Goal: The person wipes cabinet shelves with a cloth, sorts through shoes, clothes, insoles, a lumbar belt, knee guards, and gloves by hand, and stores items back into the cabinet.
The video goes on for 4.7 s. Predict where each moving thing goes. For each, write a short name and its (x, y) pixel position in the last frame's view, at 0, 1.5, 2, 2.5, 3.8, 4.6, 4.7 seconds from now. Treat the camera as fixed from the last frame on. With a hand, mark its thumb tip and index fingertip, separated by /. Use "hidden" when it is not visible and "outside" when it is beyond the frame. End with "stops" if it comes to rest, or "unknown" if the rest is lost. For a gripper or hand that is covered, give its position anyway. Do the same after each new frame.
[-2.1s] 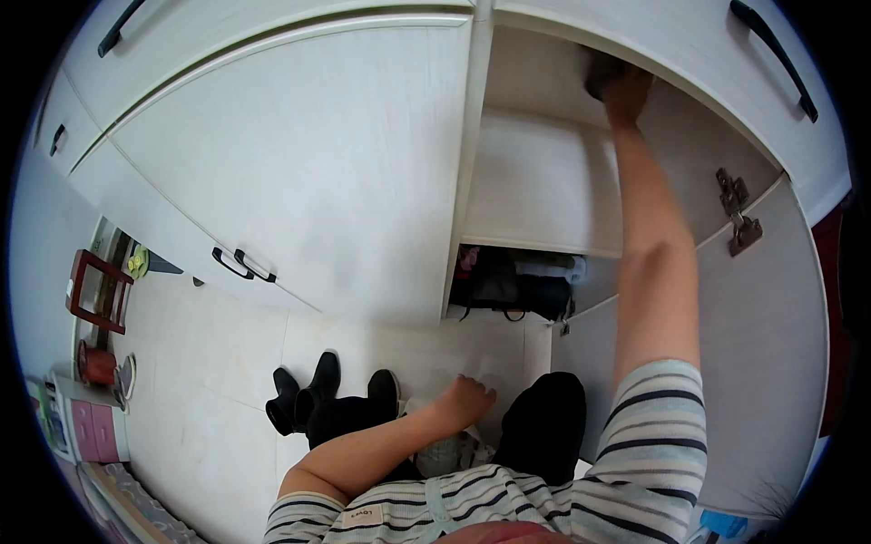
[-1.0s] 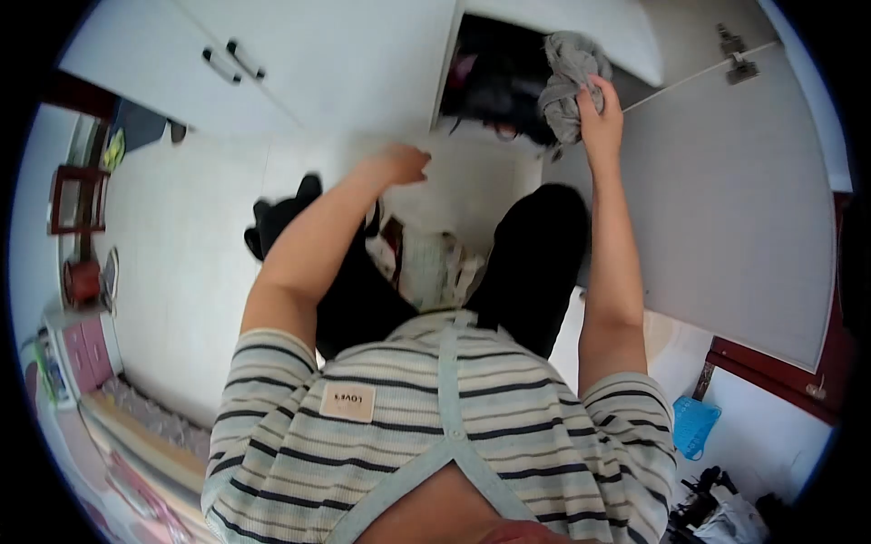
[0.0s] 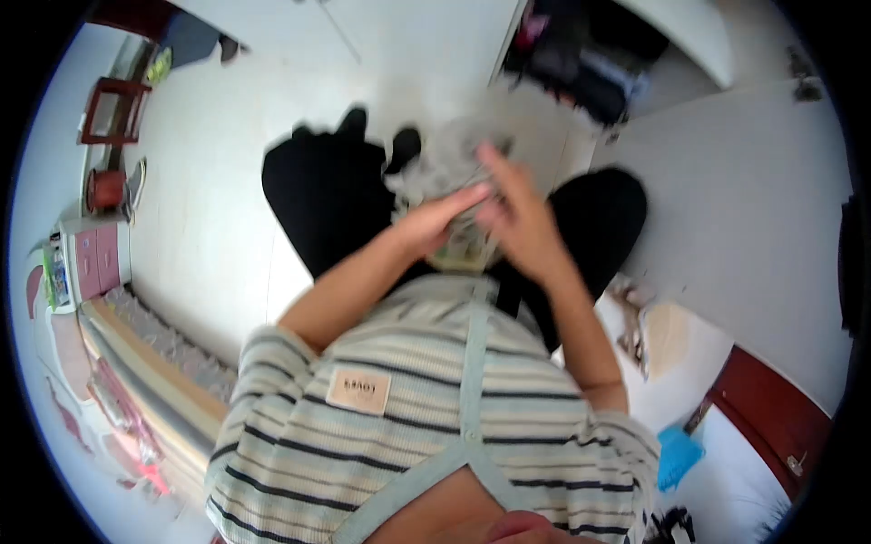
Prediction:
white paper bag with packets: (463, 245) (463, 245) hidden hidden (475, 184) stops

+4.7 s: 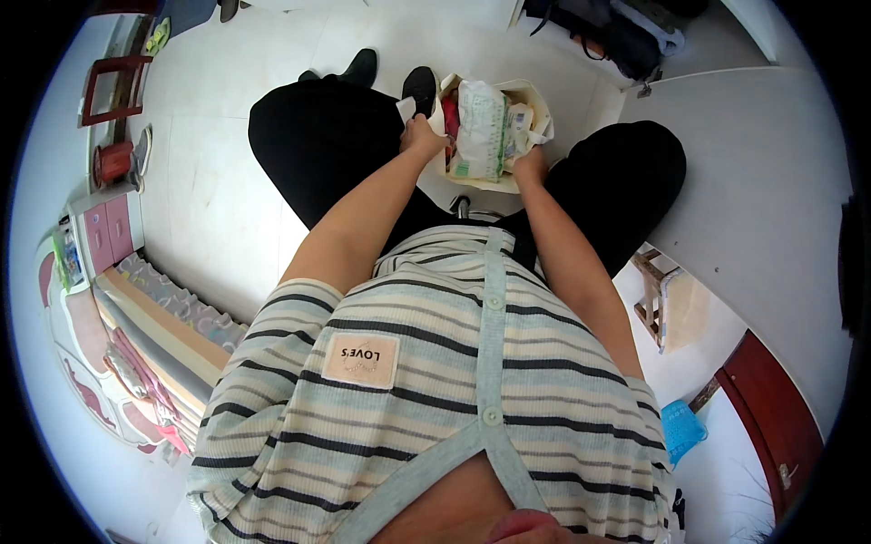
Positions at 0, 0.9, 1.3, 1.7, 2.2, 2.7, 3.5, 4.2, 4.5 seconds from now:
white paper bag with packets: (490, 132) (550, 114) (794, 159) hidden hidden hidden hidden hidden hidden
pair of black ankle boots: (347, 69) (347, 69) (347, 69) (347, 69) (347, 69) (347, 69) (347, 69) (347, 69) (297, 100)
left hand: (448, 141)/(424, 121) (428, 144)/(424, 104) (600, 95)/(630, 23) unknown
right hand: (519, 155)/(527, 145) (631, 174)/(640, 155) (788, 261)/(793, 241) unknown

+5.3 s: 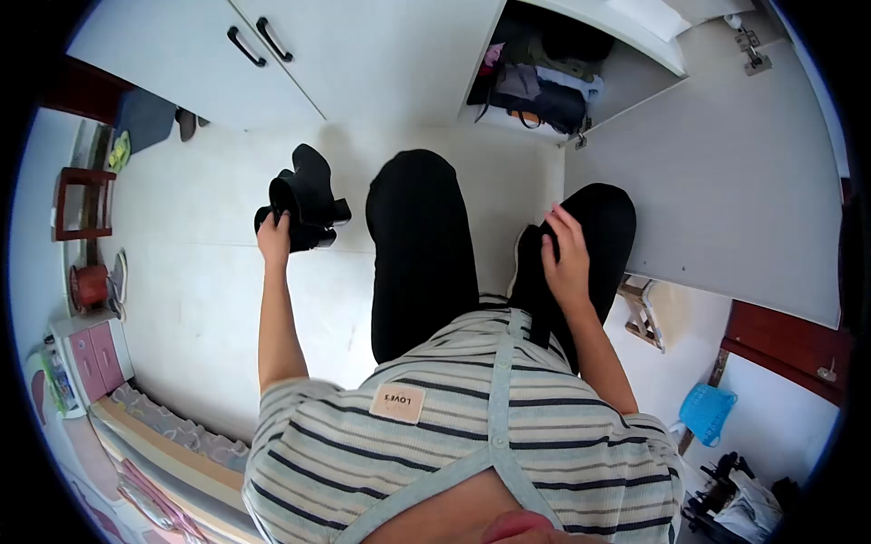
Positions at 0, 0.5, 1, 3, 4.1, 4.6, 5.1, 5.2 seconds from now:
pair of black ankle boots: (305, 201) (516, 133) (691, 63) outside outside outside stops
left hand: (285, 211)/(281, 216) (406, 170)/(401, 175) (761, 59)/(729, 33) outside outside (531, 30)/(549, 4) (548, 199)/(580, 180) (556, 227)/(585, 210)
right hand: (547, 238)/(550, 214) (469, 276)/(555, 179) (670, 101)/(737, 75) outside (603, 47)/(619, 20) (624, 202)/(624, 198) (607, 204)/(604, 208) (603, 166)/(597, 167)

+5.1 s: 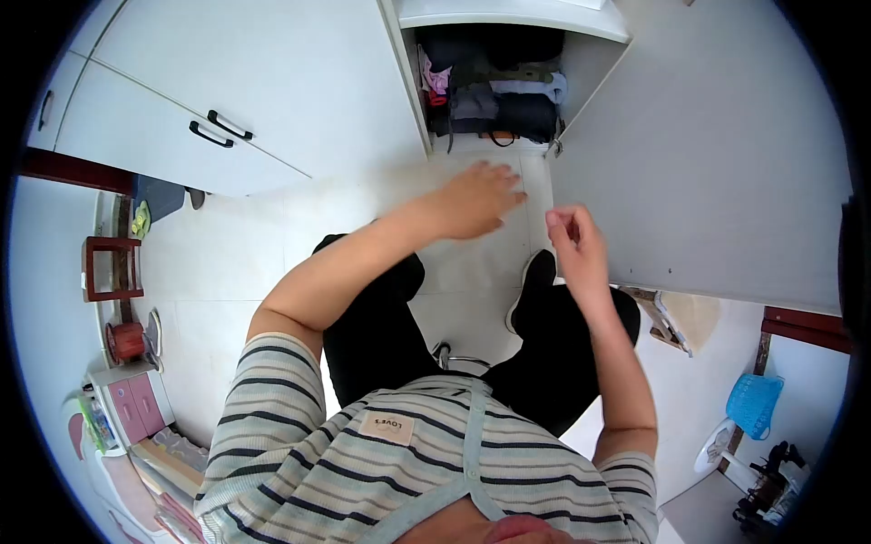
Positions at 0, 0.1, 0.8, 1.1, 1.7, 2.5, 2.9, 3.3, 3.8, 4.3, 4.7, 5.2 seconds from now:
wooden stool with beige cushion: (680, 321) (680, 321) (680, 321) (680, 321) (680, 321) (680, 321) (680, 321) (681, 299) (653, 330) (614, 395) (641, 504) outside
left hand: (495, 223)/(526, 195) (509, 252)/(538, 227) (462, 231)/(484, 202) (464, 236)/(484, 204) (453, 219)/(471, 186) (466, 224)/(488, 195) (478, 242)/(493, 214) (460, 282)/(469, 254) (432, 325)/(439, 297) (493, 373)/(512, 348) (556, 514)/(611, 459) outside/(350, 541)
right hand: (552, 217)/(553, 221) (540, 174)/(537, 176) (512, 49)/(517, 55) (507, 66)/(509, 70) (510, 54)/(507, 65) (496, 189)/(505, 180) (687, 344)/(689, 336) (678, 313)/(663, 309) (643, 356)/(639, 348) (613, 411)/(625, 407) outside outside/(611, 522)

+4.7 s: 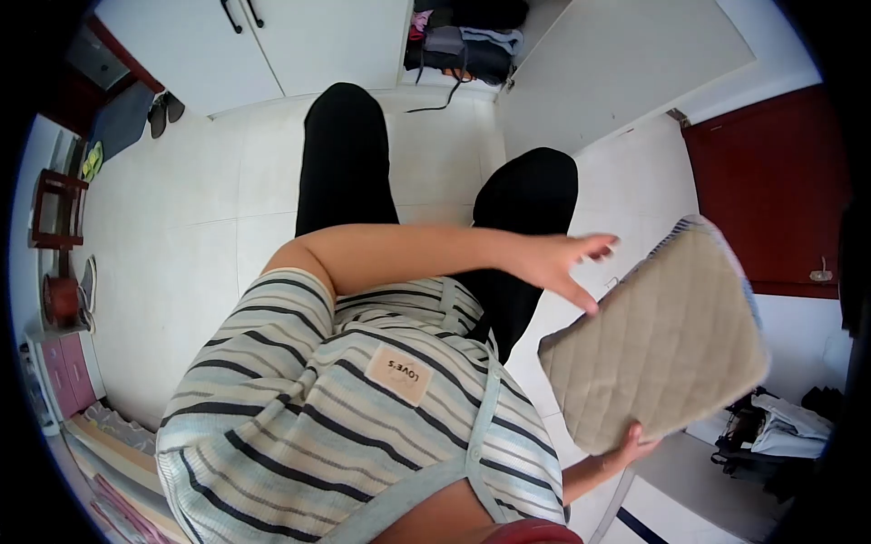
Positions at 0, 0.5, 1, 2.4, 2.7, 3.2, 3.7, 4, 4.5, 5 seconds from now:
wooden stool with beige cushion: (656, 340) (537, 150) (171, 135) (224, 188) (217, 201) (212, 187) stops
pile of dark clothes and grey lumbar belt: (470, 24) (470, 24) (470, 24) (464, 20) (462, 23) (474, 27) (479, 28) (487, 18) (495, 16) (341, 48)
left hand: (587, 314)/(616, 240) (373, 240)/(402, 126) (110, 182)/(123, 149) (197, 183)/(207, 188) (197, 195)/(195, 211) (430, 36)/(446, 13) (437, 9)/outside outside (424, 13)/outside (236, 87)/(223, 72)
right hand: (641, 416)/(666, 414) (648, 293)/(660, 232) (353, 81)/(361, 34) (487, 18)/(484, 36) (479, 12)/(478, 24) (487, 27)/(489, 40) (489, 29)/(488, 38) (506, 11)/(501, 18) (522, 14)/(514, 21) (379, 33)/(377, 44)

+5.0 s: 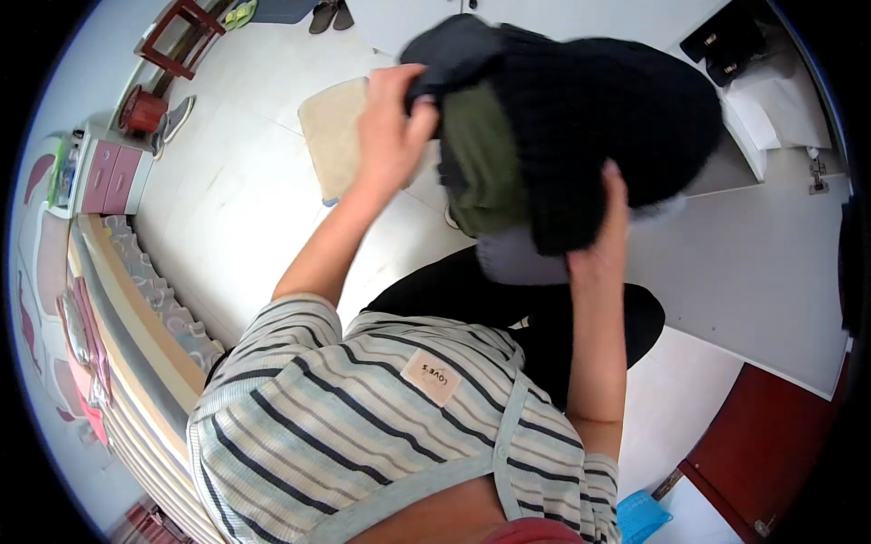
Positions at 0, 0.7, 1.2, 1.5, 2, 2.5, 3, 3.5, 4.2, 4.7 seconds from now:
pile of dark clothes and grey lumbar belt: (558, 143) (336, 150) (347, 142) (343, 141) (336, 146) (345, 149) (338, 139) (353, 133) (357, 121) (357, 121)
left hand: (426, 100)/(419, 72) (253, 161)/(247, 151) (308, 116)/(305, 102) (315, 116)/(313, 100) (303, 99)/(300, 97) (315, 101)/(300, 84) (291, 101)/(294, 67) (326, 138)/(327, 103) (644, 206)/(677, 201) (600, 198)/(619, 185)
right hand: (604, 162)/(589, 152) (364, 148)/(376, 150) (359, 138)/(371, 140) (368, 133)/(389, 121) (624, 233)/(631, 216) (502, 276)/(513, 255) (467, 218)/(472, 211) (372, 175)/(368, 147) (609, 152)/(614, 154) (607, 85)/(621, 80)

